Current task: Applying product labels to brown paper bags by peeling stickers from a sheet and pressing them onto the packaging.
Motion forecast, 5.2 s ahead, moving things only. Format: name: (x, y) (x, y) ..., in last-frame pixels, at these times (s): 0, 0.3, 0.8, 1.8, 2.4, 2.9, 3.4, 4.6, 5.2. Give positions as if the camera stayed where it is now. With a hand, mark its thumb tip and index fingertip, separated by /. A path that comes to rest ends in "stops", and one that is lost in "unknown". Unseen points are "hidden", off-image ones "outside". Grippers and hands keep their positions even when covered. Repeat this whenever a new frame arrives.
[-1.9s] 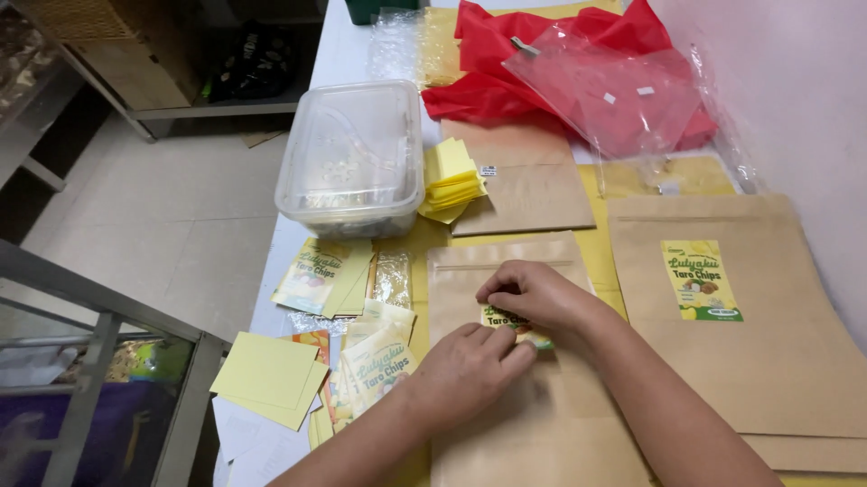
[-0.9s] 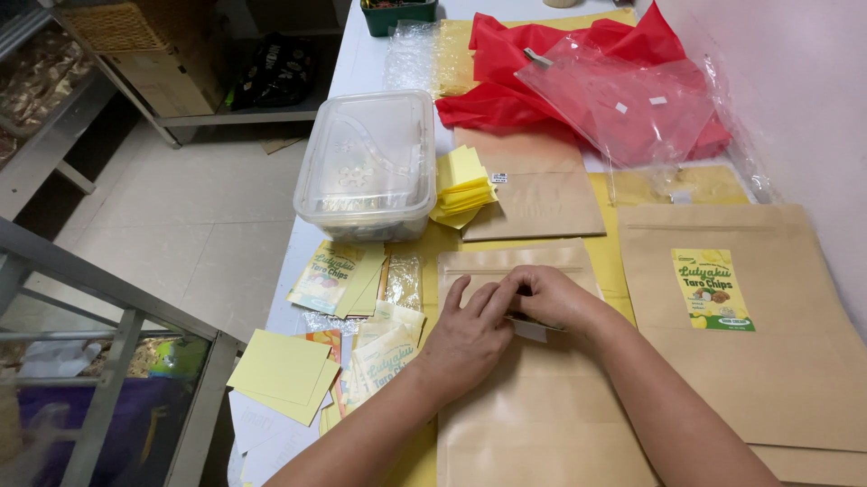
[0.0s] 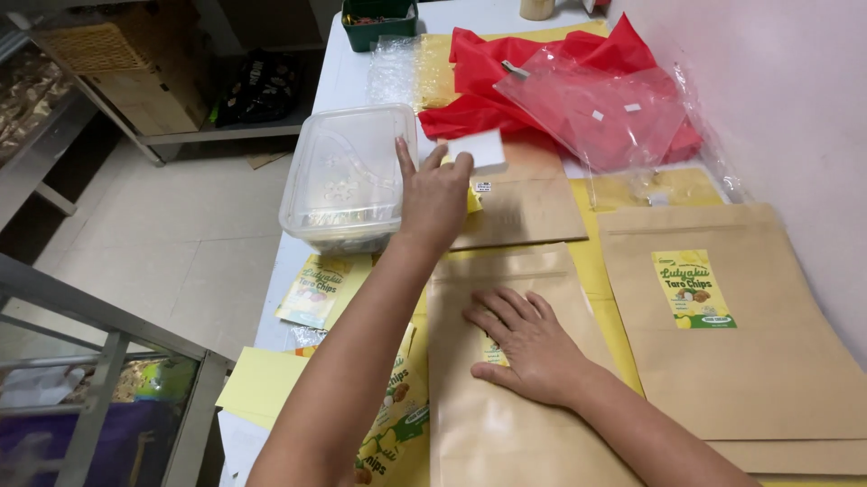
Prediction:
brown paper pouch: (522, 379) (522, 379) (522, 379) (521, 377) (524, 368) (630, 344) (717, 325) stops
yellow taro chips label: (500, 334) (513, 342) (513, 342) (508, 343) (512, 324) (605, 309) (697, 294) stops
yellow taro chips label: (383, 387) (383, 387) (383, 387) (383, 387) (383, 387) (383, 387) (390, 391) (527, 346) (524, 360)
yellow sticker backing paper: (473, 152) (443, 186) stops
left hand: (445, 194)/(462, 184) (449, 276)/(457, 268) (447, 386)/(438, 358) (452, 412)/(461, 371) (447, 373)/(437, 327) (370, 366)/(355, 332) (393, 388)/(361, 354) (486, 318)/(489, 309) (487, 337)/(494, 337)
right hand: (472, 370)/(468, 315) (539, 350)/(552, 310) (565, 356)/(585, 316) (564, 362)/(583, 316) (578, 356)/(602, 306) unknown

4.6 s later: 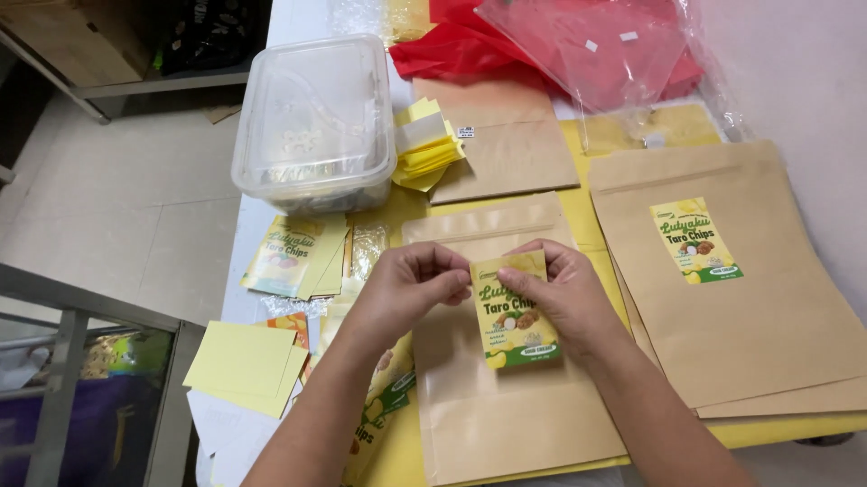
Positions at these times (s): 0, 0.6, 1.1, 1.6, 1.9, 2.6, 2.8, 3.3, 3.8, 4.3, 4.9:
yellow taro chips label: (515, 310) (511, 322) (514, 322) (518, 325) (517, 325) (515, 322) (515, 323) (515, 322) (516, 321) (518, 325) (501, 282)
left hand: (469, 279)/(472, 268) (471, 299)/(478, 298) (476, 301)/(481, 302) (475, 306)/(478, 307) (476, 305)/(475, 307) (470, 305)/(470, 307) (471, 304)/(474, 310) (470, 301)/(469, 305) (470, 303)/(476, 306) (471, 307)/(480, 317) (467, 300)/(474, 303)
right hand: (491, 277)/(500, 266) (483, 307)/(487, 294) (486, 309)/(489, 296) (484, 310)/(487, 298) (484, 308)/(485, 299) (481, 302)/(484, 298) (480, 304)/(484, 299) (485, 301)/(485, 297) (480, 304)/(485, 299) (481, 307)/(484, 306) (489, 283)/(520, 253)

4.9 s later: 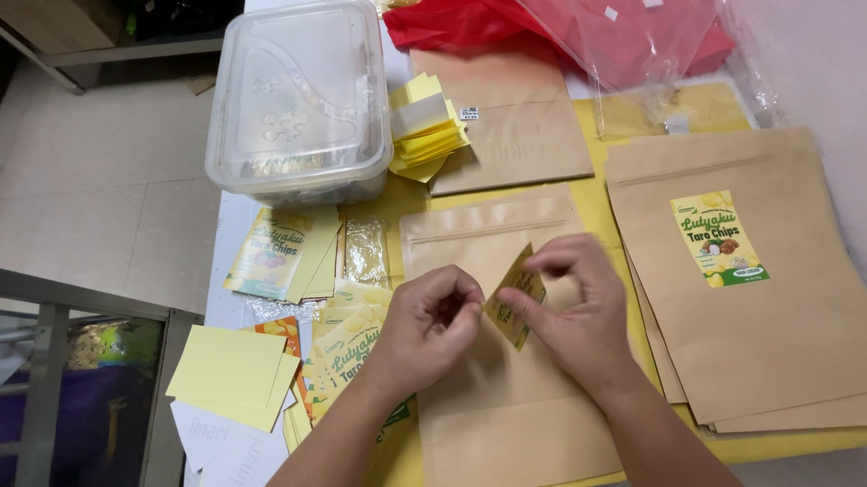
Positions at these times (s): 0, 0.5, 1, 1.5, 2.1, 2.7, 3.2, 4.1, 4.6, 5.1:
yellow taro chips label: (515, 298) (493, 325) (483, 314) (494, 298) (503, 285) (527, 278) (503, 294) (506, 283) (503, 297) (503, 303)
left hand: (474, 310)/(481, 313) (486, 311)/(476, 330) (466, 310)/(468, 319) (467, 314)/(469, 320) (475, 293)/(471, 303) (477, 302)/(494, 276) (477, 293)/(481, 265) (474, 284)/(466, 259) (482, 334)/(482, 306) (480, 340)/(481, 311)
right hand: (498, 291)/(533, 257) (487, 308)/(492, 302) (495, 308)/(488, 293) (498, 302)/(512, 279) (506, 306)/(517, 303) (525, 306)/(520, 271) (527, 290)/(535, 250) (508, 285)/(519, 259) (522, 329)/(522, 294) (524, 340)/(523, 305)

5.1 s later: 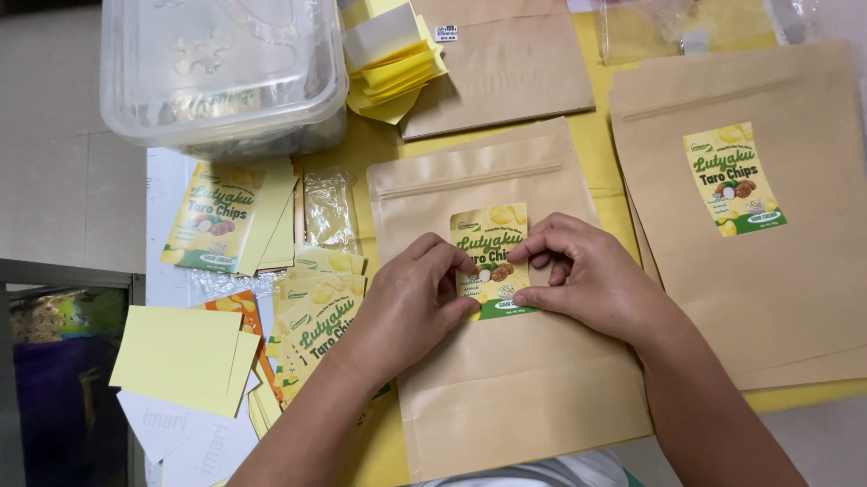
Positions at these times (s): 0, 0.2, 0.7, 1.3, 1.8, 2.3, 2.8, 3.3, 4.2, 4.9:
yellow taro chips label: (492, 262) (491, 263) (491, 261) (490, 262) (486, 262) (483, 262) (485, 262) (490, 268) (496, 240) (480, 263)
yellow sticker backing paper: hidden hidden hidden hidden hidden hidden hidden hidden (510, 286) outside
left hand: (467, 305)/(468, 273) (467, 306)/(467, 274) (468, 306)/(467, 274) (470, 309)/(467, 274) (469, 309)/(470, 280) (470, 309)/(483, 245) (480, 300)/(471, 258) (479, 342)/(489, 330) (483, 306)/(481, 295) outside
right hand: (516, 302)/(514, 263) (515, 301)/(514, 263) (517, 301)/(513, 262) (518, 302)/(512, 262) (515, 302)/(509, 264) (507, 290)/(480, 243) (498, 262)/(499, 210) (459, 222)/(440, 225) (456, 202)/(443, 224) (434, 325)/(428, 234)

